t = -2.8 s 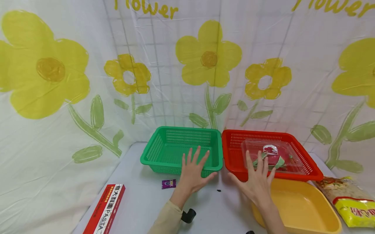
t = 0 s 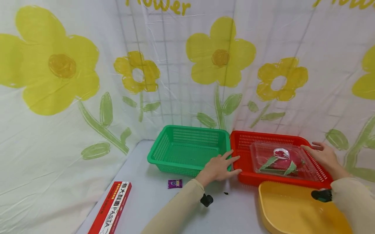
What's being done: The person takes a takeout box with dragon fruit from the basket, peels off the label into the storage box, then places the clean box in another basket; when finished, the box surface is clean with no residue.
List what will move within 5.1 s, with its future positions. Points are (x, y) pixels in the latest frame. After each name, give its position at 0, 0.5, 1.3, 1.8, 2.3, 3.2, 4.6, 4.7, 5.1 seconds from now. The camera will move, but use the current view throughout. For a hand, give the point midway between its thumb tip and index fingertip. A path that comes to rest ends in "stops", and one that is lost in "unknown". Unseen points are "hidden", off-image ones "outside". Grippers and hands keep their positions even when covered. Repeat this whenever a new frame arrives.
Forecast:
clear takeout box with dragon fruit: (281, 161) (280, 161) (273, 159) (273, 156) (280, 142) (300, 154) hidden hidden (230, 207)
round red and white label: (281, 153) (280, 153) (271, 151) (269, 145) (279, 127) (302, 133) hidden hidden (227, 191)
left hand: (238, 163) (238, 164) (238, 164) (238, 162) (221, 155) (177, 148) (161, 152) stops
right hand: (308, 146) (297, 155) (287, 157) (290, 153) (302, 140) (318, 139) unknown

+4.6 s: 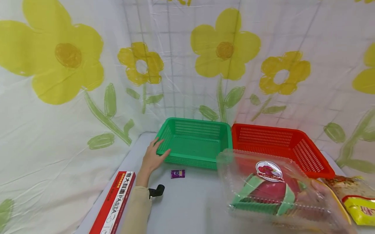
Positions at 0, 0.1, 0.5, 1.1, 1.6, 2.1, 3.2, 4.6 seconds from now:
clear takeout box with dragon fruit: hidden hidden (233, 195) (217, 193) (216, 188) (215, 188) (216, 189) (219, 193)
round red and white label: hidden hidden (230, 181) (213, 182) (217, 178) (217, 178) (217, 179) (221, 182)
left hand: (164, 144) (163, 145) (163, 146) (163, 146) (163, 146) (162, 145) (201, 181) (205, 183)

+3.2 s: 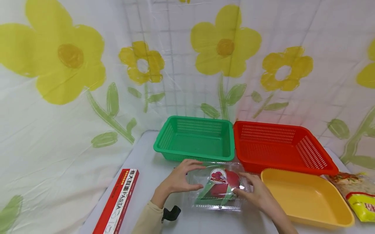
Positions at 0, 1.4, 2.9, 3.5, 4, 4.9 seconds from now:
round red and white label: (218, 176) (222, 179) (287, 188) (294, 195) (292, 196) hidden
right hand: (233, 182) (220, 174) (288, 181) (296, 188) (299, 184) (233, 152)

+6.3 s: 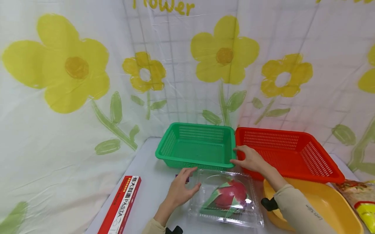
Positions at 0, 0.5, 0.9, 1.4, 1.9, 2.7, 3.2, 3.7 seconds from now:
clear takeout box with dragon fruit: (225, 197) (227, 198) (230, 197) (230, 197) (223, 199) (201, 172) (193, 136) hidden
left hand: (196, 176) (194, 187) (196, 184) (197, 185) (192, 184) (169, 158) (165, 128) unknown

